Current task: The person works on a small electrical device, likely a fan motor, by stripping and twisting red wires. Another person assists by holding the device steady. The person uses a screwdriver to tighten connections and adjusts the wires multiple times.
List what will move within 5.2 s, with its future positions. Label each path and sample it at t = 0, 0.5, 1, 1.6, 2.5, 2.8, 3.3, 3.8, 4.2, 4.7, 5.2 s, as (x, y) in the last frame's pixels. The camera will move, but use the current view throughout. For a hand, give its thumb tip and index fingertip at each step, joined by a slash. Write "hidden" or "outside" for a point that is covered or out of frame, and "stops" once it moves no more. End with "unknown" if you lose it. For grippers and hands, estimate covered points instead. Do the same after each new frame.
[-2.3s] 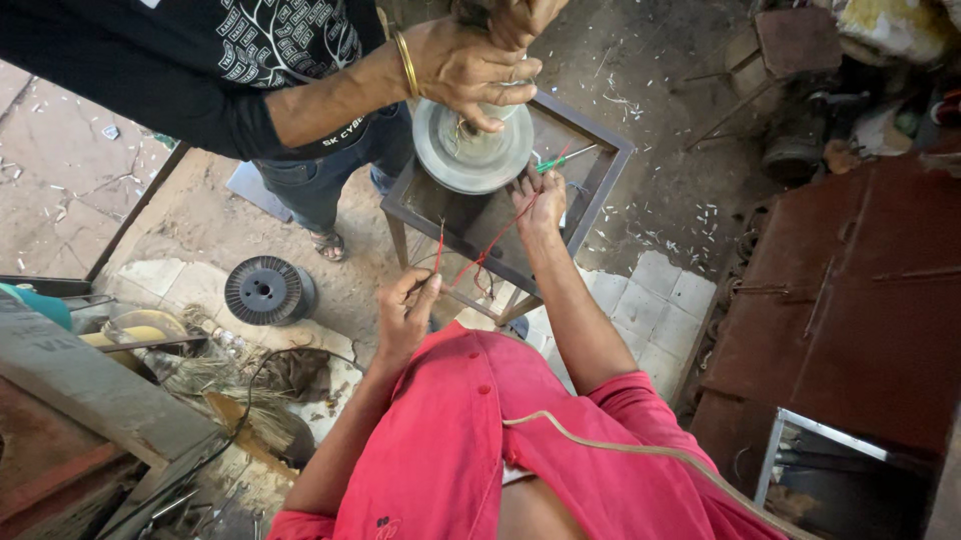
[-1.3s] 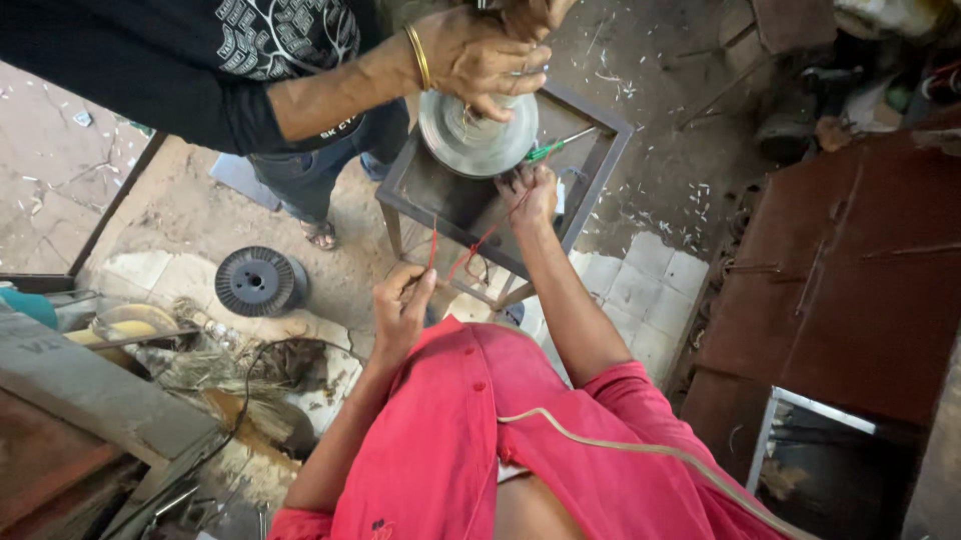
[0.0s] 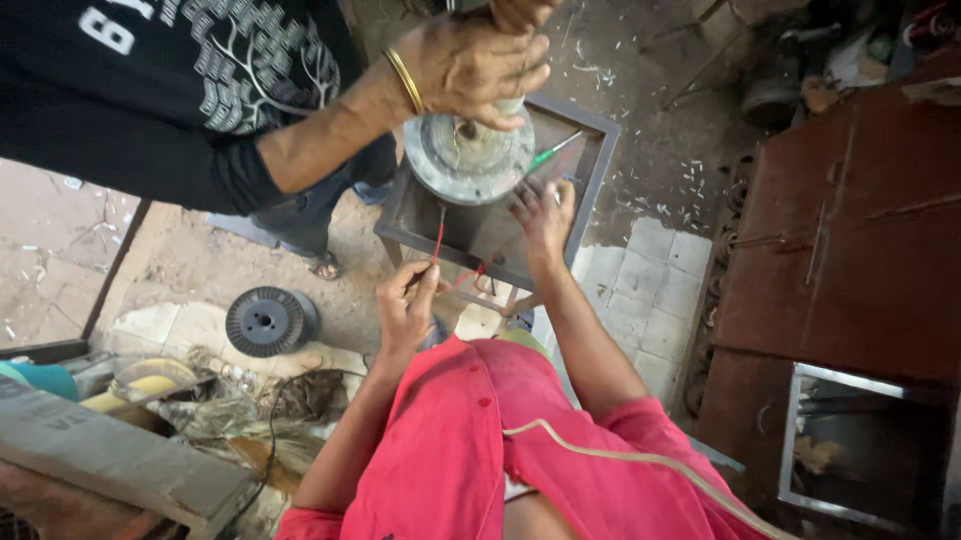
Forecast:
red twin test wire: (480, 268) (493, 276) (493, 268) (496, 262) (495, 261) (494, 263) (496, 261) (497, 267) (505, 313) (508, 292) (480, 290)
left hand: (435, 273)/(439, 273) (428, 246)/(428, 245) (426, 228)/(427, 229) (440, 213)/(439, 217) (441, 207)/(439, 211) (440, 209)/(437, 211) (438, 207)/(435, 209) (433, 212)/(430, 214) (430, 294)/(433, 299) (439, 258)/(439, 263) (476, 304)/(482, 303)
right hand: (552, 185)/(549, 186) (548, 226)/(544, 215) (533, 207)/(529, 196) (533, 203)/(529, 194) (531, 199)/(526, 192) (531, 199)/(526, 192) (528, 193)/(524, 185) (536, 198)/(531, 190) (557, 267)/(551, 262) (551, 228)/(545, 220) (494, 305)/(496, 304)

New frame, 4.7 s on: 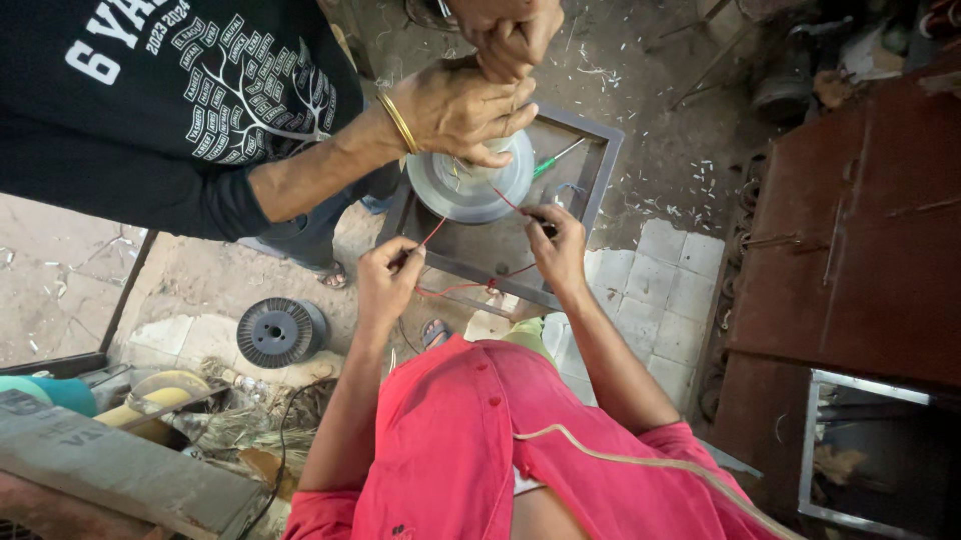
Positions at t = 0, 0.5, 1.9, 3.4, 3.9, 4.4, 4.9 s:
red twin test wire: (491, 283) (462, 282) (434, 312) (441, 306) (488, 292) (491, 287) (484, 307)
left hand: (420, 251)/(421, 256) (458, 296)/(464, 295) (411, 298)/(418, 302) (431, 296)/(438, 298) (450, 277)/(454, 283) (440, 260)/(443, 262) (429, 287)/(434, 296)
right hand: (531, 220)/(525, 211) (476, 296)/(478, 295) (524, 141)/(493, 142) (520, 201)/(522, 190) (509, 264)/(507, 261) (510, 241)/(508, 241) (528, 282)/(524, 282)

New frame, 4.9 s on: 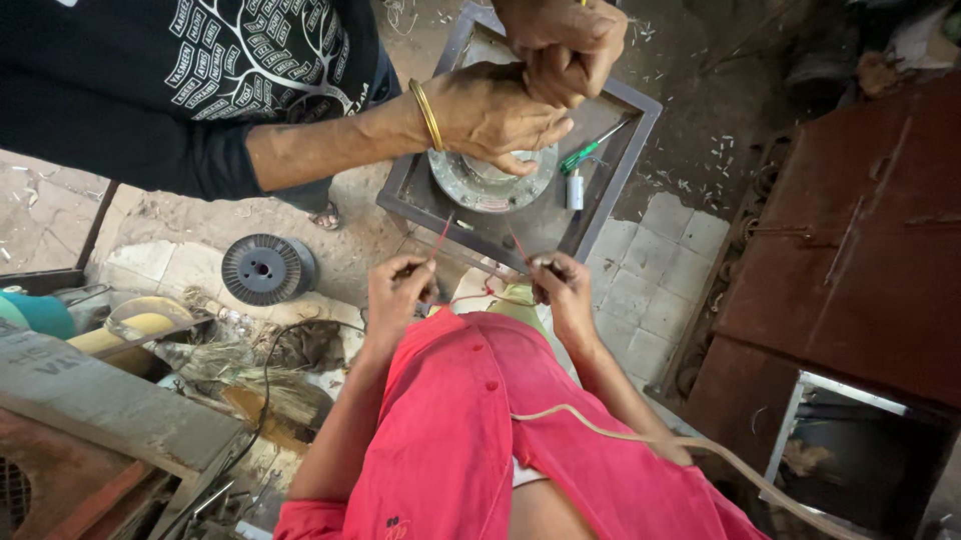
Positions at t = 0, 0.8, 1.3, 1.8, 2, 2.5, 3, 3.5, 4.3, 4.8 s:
red twin test wire: (488, 289) (467, 294) (455, 313) (460, 306) (459, 304) (474, 275) (510, 264) (505, 253) stops
grey ceiling fan motor with downrod: (491, 162) (491, 162) (504, 164) (492, 164) (491, 159) (499, 133) stops
left hand: (431, 266)/(435, 275) (461, 297)/(466, 297) (432, 309)/(438, 312) (443, 300)/(447, 303) (441, 296)/(447, 299) (475, 275)/(476, 274) (453, 220)/(451, 222) (449, 193)/(447, 199) (454, 184)/(455, 193) (454, 184)/(456, 190)
right hand: (536, 266)/(531, 266) (467, 310)/(469, 306) (520, 185)/(552, 135) (538, 192)/(546, 147) (559, 184)/(560, 143) (483, 300)/(485, 280) (562, 204)/(560, 197) (557, 187)/(551, 178) (552, 176)/(547, 170) (551, 172)/(547, 165)

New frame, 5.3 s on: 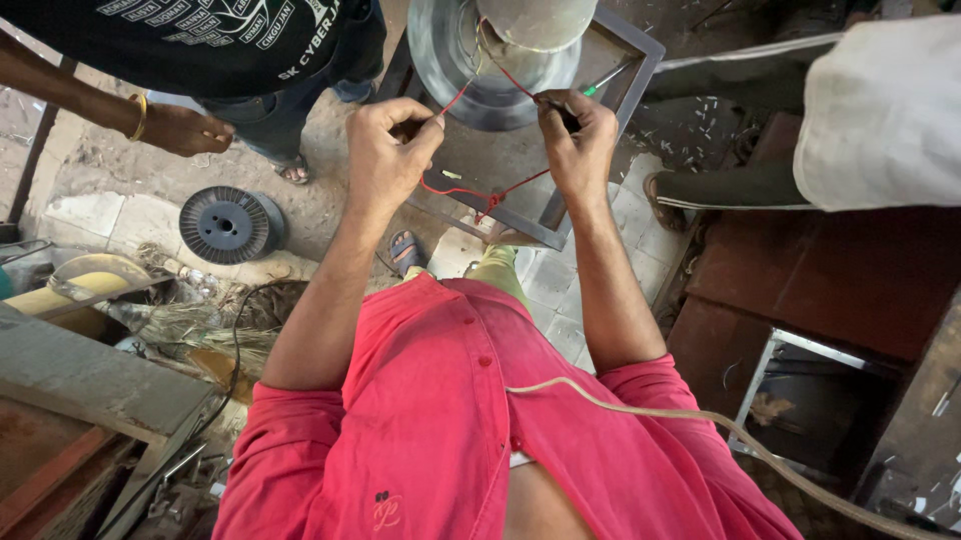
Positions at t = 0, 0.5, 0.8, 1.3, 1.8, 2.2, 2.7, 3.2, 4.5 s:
red twin test wire: (494, 199) (495, 198) (496, 198) (498, 197) (497, 197) (496, 197) (494, 199) (495, 196) (477, 245)
left hand: (438, 118)/(439, 127) (440, 118)/(442, 128) (441, 119)/(442, 129) (436, 126)/(437, 135) (436, 129)/(438, 136) (436, 128)/(438, 135) (437, 128)/(439, 135) (437, 128)/(439, 135) (477, 252)/(478, 258)
right hand: (549, 107)/(542, 97) (546, 104)/(541, 95) (546, 104)/(541, 96) (548, 103)/(540, 95) (547, 101)/(541, 92) (547, 102)/(540, 93) (546, 101)/(539, 91) (544, 101)/(538, 91) (480, 263)/(484, 257)

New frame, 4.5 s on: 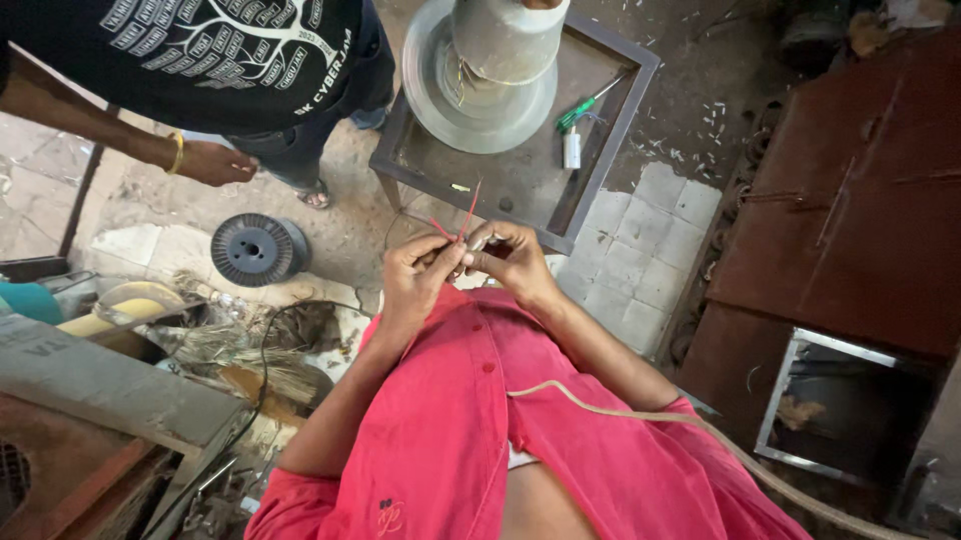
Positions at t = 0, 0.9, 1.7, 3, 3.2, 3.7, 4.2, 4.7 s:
red twin test wire: (461, 245) (397, 290) (404, 273) (403, 273) (406, 272) (408, 266) stops
grey ceiling fan motor with downrod: (480, 78) (474, 72) (475, 61) (489, 46) (493, 48) (491, 57) (502, 65) (510, 75)
left hand: (460, 249)/(461, 256) (349, 280)/(353, 279) (356, 261)/(359, 261) (357, 257)/(362, 258) (359, 256)/(363, 255) (361, 254)/(365, 256) (369, 247)/(372, 248) (370, 246)/(372, 248)
right hand: (465, 261)/(469, 256) (536, 66)/(497, 54) (555, 43)/(509, 31) (570, 38)/(530, 24) (573, 39)/(531, 25) (552, 62)/(531, 57) (550, 86)/(543, 79) (556, 92)/(545, 82)

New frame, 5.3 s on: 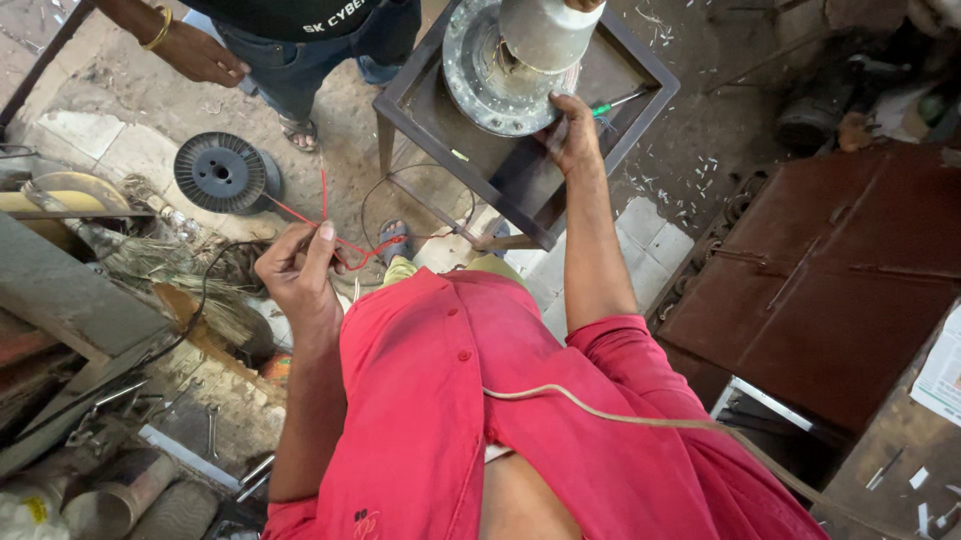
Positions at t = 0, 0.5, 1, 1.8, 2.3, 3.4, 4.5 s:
red twin test wire: (368, 252) (361, 247) (349, 239) (356, 294) (290, 389) (240, 304) (399, 268)
grey ceiling fan motor with downrod: (510, 67) (512, 65) (498, 75) (449, 35) stops
left hand: (327, 228)/(331, 236) (328, 222)/(334, 226) (328, 219)/(335, 224) (331, 279)/(335, 282) (238, 400)/(241, 389) unknown
right hand: (556, 96)/(548, 86) (557, 95)/(557, 85) (547, 96)/(548, 100) (517, 138)/(527, 123) (436, 303)/(426, 292) (230, 300)/(242, 310) (385, 299)/(393, 274)

